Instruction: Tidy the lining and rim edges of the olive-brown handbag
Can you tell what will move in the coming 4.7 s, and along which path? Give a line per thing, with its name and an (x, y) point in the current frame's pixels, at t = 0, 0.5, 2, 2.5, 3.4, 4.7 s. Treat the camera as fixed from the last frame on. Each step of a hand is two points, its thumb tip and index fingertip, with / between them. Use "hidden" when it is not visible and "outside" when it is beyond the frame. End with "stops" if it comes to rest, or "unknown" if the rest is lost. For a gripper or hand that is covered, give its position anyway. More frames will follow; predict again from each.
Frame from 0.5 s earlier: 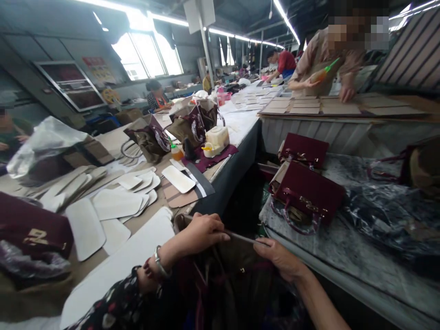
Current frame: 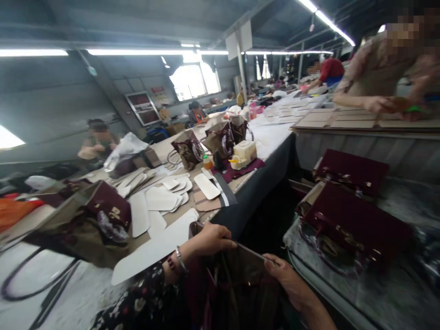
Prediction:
olive-brown handbag with burgundy trim: (230, 289) (200, 309) (134, 301) outside (127, 327) (124, 329)
left hand: (237, 245)/(229, 248) (204, 269)/(193, 276) (131, 289)/(131, 296) (123, 292)/(119, 306) (118, 302)/(121, 308) (132, 299)/(131, 305)

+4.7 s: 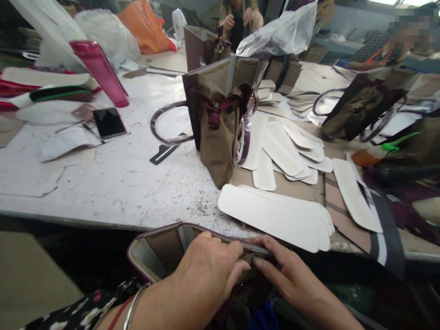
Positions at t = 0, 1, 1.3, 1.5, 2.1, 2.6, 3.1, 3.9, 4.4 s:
olive-brown handbag with burgundy trim: (230, 298) (221, 303) (222, 301) (224, 300) (212, 293) (214, 290) (215, 292) (212, 283) (214, 286)
left hand: (243, 267)/(238, 268) (232, 249)/(230, 260) (231, 249)/(229, 260) (231, 249)/(229, 258) (194, 249)/(188, 261) (200, 241)/(195, 248) (201, 235)/(191, 248) (202, 227)/(193, 241) (201, 225)/(194, 240)
right hand: (257, 259)/(247, 248) (248, 257)/(236, 253) (248, 254)/(240, 259) (247, 251)/(245, 265) (248, 256)/(244, 266) (248, 262)/(242, 262) (248, 255)/(247, 265) (240, 241)/(242, 250) (258, 227)/(246, 234)

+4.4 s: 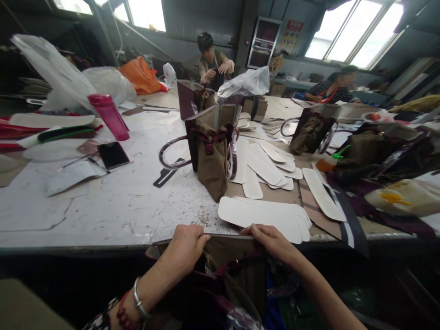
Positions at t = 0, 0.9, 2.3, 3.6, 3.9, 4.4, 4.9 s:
olive-brown handbag with burgundy trim: (223, 282) (215, 281) (224, 298) (214, 282) (216, 283) (219, 283) (221, 285)
left hand: (206, 234)/(201, 247) (206, 233)/(203, 245) (227, 283)/(218, 290) (208, 237)/(212, 237) (207, 237)/(209, 243) stops
right hand: (252, 225)/(244, 236) (235, 235)/(235, 236) (247, 252)/(247, 256) (236, 241)/(237, 250) (235, 241)/(236, 248) (236, 237)/(235, 244) (219, 237)/(220, 240)

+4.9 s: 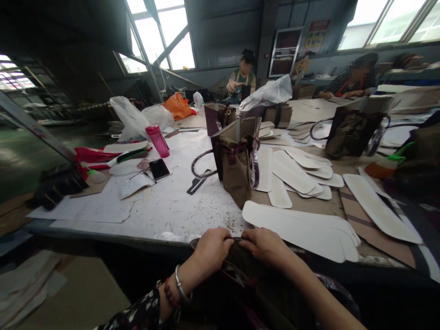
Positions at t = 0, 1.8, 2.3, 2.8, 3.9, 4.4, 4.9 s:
olive-brown handbag with burgundy trim: (247, 291) outside (267, 304) (268, 281) (249, 275) (251, 274) (257, 283)
left hand: (232, 242)/(234, 245) (250, 292)/(248, 300) (250, 224)/(248, 226) (252, 229)/(253, 233) (240, 241)/(246, 239) (243, 240)/(247, 242) (241, 237)/(244, 242)

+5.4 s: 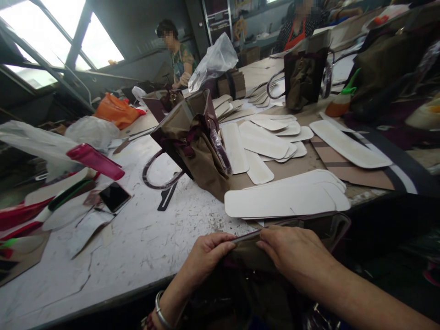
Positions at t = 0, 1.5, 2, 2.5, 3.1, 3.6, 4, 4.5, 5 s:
olive-brown handbag with burgundy trim: (261, 286) hidden hidden (277, 262) (278, 282) (273, 277) (274, 276) (285, 277) (287, 274)

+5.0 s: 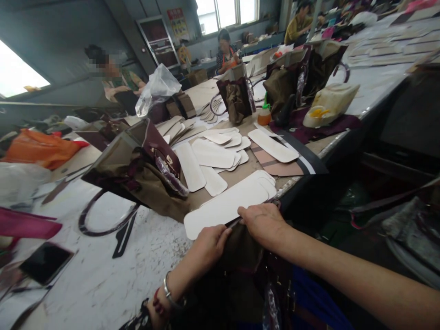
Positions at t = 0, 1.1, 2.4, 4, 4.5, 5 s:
olive-brown handbag with burgundy trim: (244, 275) (244, 284) outside (176, 309) outside outside
left hand: (230, 231)/(229, 244) (219, 245)/(222, 249) (177, 316)/(188, 293) (188, 256)/(191, 251) (188, 277)/(196, 265) (183, 276)/(193, 270)
right hand: (245, 220)/(244, 220) (240, 222)/(245, 218) (210, 247)/(216, 237) (190, 246)/(199, 249) unknown

